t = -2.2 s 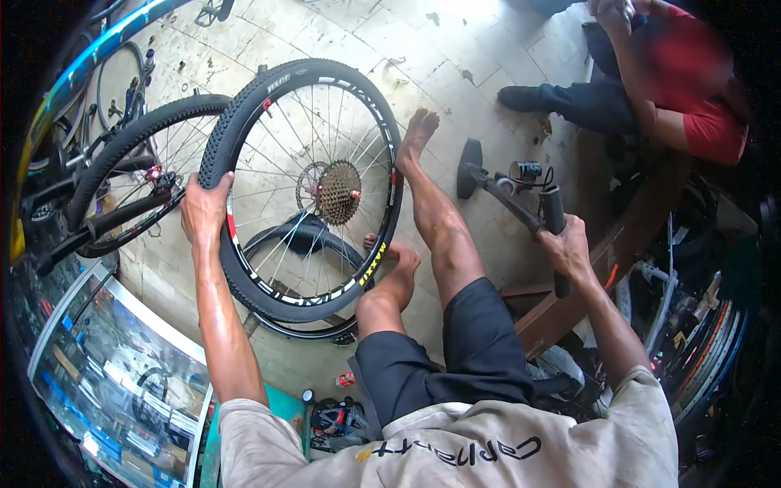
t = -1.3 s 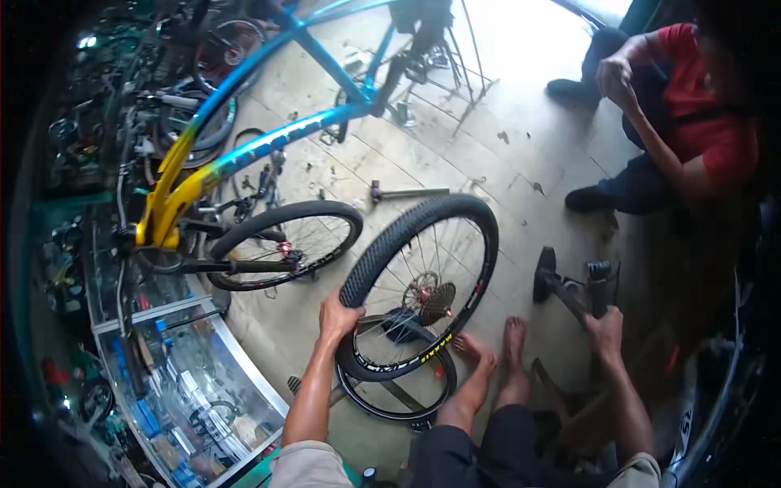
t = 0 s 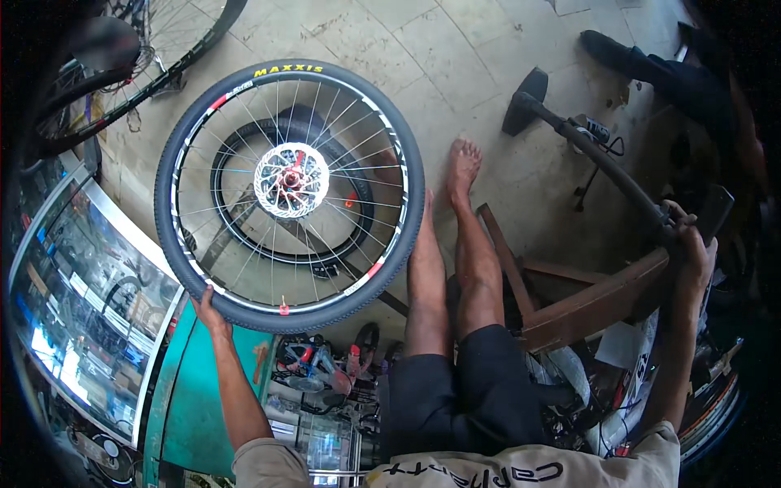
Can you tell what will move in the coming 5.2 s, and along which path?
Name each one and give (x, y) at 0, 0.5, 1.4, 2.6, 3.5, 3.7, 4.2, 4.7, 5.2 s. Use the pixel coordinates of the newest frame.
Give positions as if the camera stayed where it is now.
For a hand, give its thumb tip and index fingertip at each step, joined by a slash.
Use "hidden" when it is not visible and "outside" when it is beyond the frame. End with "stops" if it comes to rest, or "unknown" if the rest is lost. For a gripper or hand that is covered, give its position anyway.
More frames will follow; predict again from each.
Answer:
Maxxis rear bicycle wheel with cassette: (290, 193) (287, 189) (296, 161) (280, 141) (286, 135) (288, 136) (288, 131) (288, 135) (275, 140)
black floor pump: (605, 162) (597, 154) (612, 169) (612, 166) (606, 153) (606, 150) (604, 150) (596, 131) (596, 138)
left hand: (210, 287)/(197, 279) (215, 294)/(194, 282) (174, 250)/(157, 223) (178, 208)/(171, 192) (185, 223)/(178, 211) (186, 224)/(180, 213) (179, 220)/(172, 201) (188, 226)/(175, 206) (189, 129)/(167, 96)
right hand: (687, 225)/(681, 225) (683, 221)/(677, 223) (667, 208)/(655, 201) (671, 203)/(655, 196) (663, 203)/(653, 192) (662, 200)/(651, 189) (649, 189)/(646, 188) (636, 154)/(638, 177) (636, 160)/(638, 180)

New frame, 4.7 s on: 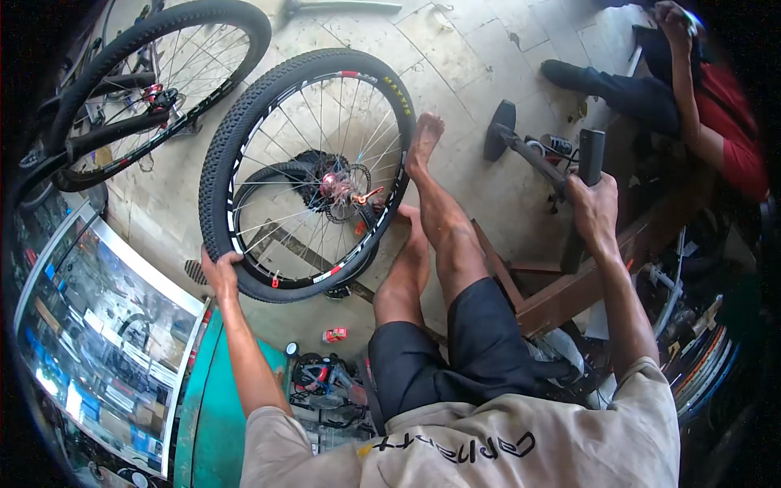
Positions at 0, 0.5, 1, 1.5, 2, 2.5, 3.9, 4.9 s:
Maxxis rear bicycle wheel with cassette: (315, 178) (323, 187) (319, 195) (311, 192) (316, 204) (313, 202) (310, 203) (335, 208)
black floor pump: (544, 165) (545, 169) (554, 194) (550, 195) (543, 182) (547, 177) (562, 202) (571, 189)
left hand: (234, 257)/(217, 241) (253, 177)/(223, 146) (228, 194)/(204, 172) (214, 201)/(202, 189) (228, 232)/(212, 224) (226, 237)/(210, 229) (200, 222)/(192, 236) (258, 286)/(231, 272)
right hand: (572, 176)/(577, 189) (572, 180)/(578, 191) (574, 200)/(579, 205) (566, 210)/(574, 206) (564, 212)/(571, 210) (573, 206)/(578, 209) (597, 207)/(594, 211) (608, 194)/(602, 197)

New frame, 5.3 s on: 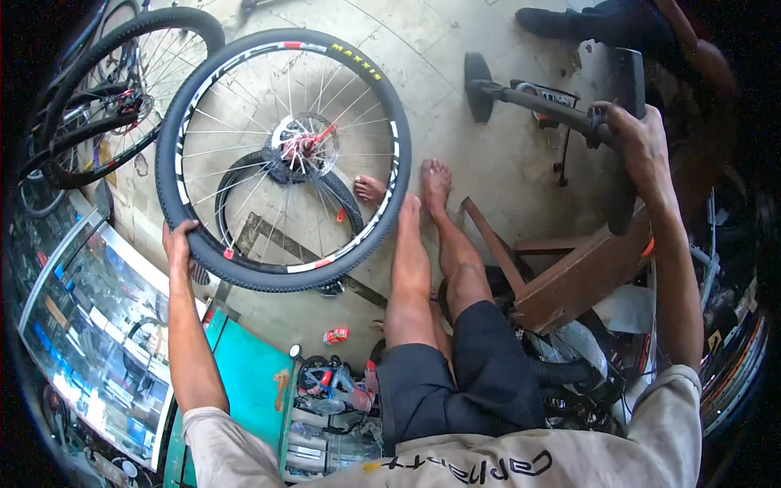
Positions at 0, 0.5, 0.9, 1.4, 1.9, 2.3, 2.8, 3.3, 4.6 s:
Maxxis rear bicycle wheel with cassette: (288, 156) (287, 158) (283, 156) (283, 150) (285, 147) (283, 141) (273, 136) (275, 135) (288, 150)
black floor pump: (555, 111) (551, 111) (545, 106) (552, 108) (546, 107) (550, 107) (539, 94) (528, 89) (553, 111)
left hand: (192, 219)/(184, 214) (199, 223)/(191, 214) (200, 222)/(192, 214) (201, 223)/(193, 214) (202, 224)/(193, 216) (174, 181)/(178, 184) (195, 153)/(187, 165) (196, 155)/(188, 167) (189, 143)/(176, 160)
right hand: (611, 111)/(599, 113) (618, 113)/(606, 115) (613, 106)/(600, 111) (613, 112)/(600, 113) (615, 122)/(612, 133) (613, 121)/(598, 115) (605, 107)/(594, 112) (598, 115)/(588, 110) (597, 108)/(602, 127)

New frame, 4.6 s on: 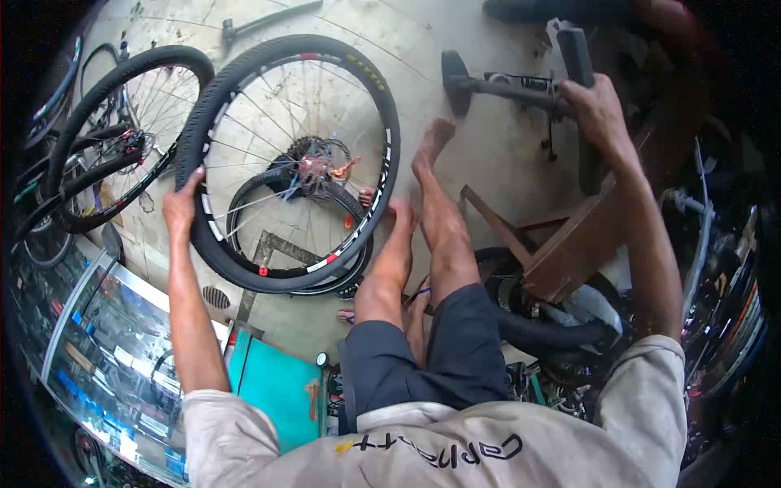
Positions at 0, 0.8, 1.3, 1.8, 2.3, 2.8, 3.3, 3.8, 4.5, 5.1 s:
Maxxis rear bicycle wheel with cassette: (293, 166) (291, 166) (296, 203) (296, 202) (299, 196) (296, 193) (301, 191) (298, 189) (298, 186) (296, 175)
black floor pump: (525, 95) (529, 107) (535, 129) (539, 149) (542, 165) (539, 160) (540, 148) (527, 133) (503, 125) (515, 121)
left hand: (200, 172)/(188, 189) (234, 267)/(216, 260) (222, 288)/(217, 287) (222, 287)/(218, 286) (222, 259)/(215, 262) (228, 259)/(220, 259) (210, 252)/(210, 250) (221, 236)/(210, 244) (228, 219)/(210, 230) (222, 203)/(200, 216)

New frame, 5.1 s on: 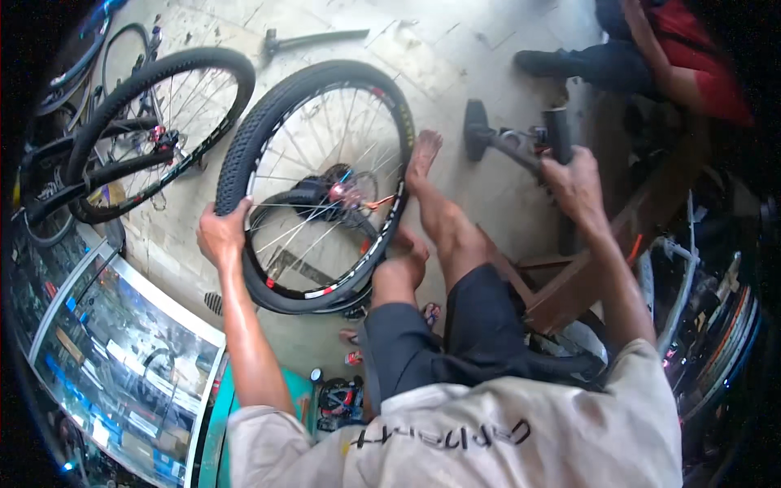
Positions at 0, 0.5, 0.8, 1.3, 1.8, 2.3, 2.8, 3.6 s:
Maxxis rear bicycle wheel with cassette: (322, 188) (307, 181) (301, 180) (299, 181) (301, 182) (325, 202) (329, 206) (311, 195)
black floor pump: (522, 155) (542, 172) (540, 169) (536, 166) (532, 162) (536, 163) (533, 162) (529, 161)
left hand: (250, 204)/(224, 215) (209, 170)/(192, 182) (196, 165)/(185, 173) (191, 166)/(180, 171) (182, 201)/(177, 195) (243, 286)/(225, 271) (240, 264)/(242, 268) (253, 280)/(239, 275)
right hand: (544, 164)/(551, 171) (573, 164)/(575, 178) unknown

